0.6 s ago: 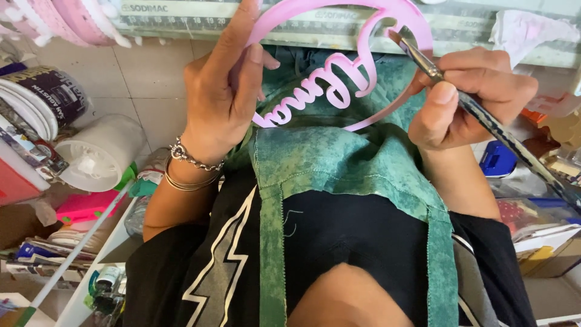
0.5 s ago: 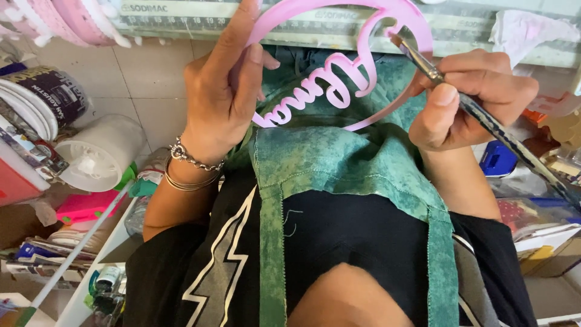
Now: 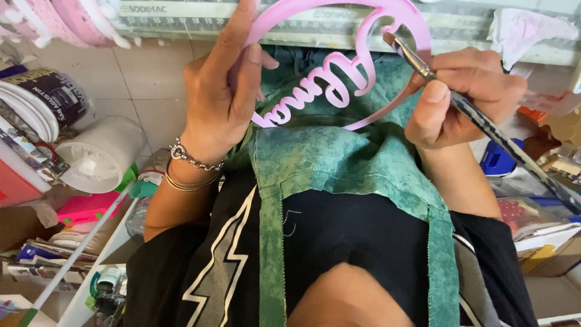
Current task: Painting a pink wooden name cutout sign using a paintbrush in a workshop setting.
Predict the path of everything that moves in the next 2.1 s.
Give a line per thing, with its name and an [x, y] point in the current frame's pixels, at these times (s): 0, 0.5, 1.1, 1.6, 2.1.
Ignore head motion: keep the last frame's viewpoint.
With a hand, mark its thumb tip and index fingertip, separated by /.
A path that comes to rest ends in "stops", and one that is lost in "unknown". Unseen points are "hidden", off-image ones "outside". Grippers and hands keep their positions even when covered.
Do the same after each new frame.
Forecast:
black paint-stained paintbrush: [485, 123] [495, 119] [499, 109] stops
right hand: [441, 92]/[433, 80] [452, 89]/[449, 78] [463, 78]/[453, 69] stops

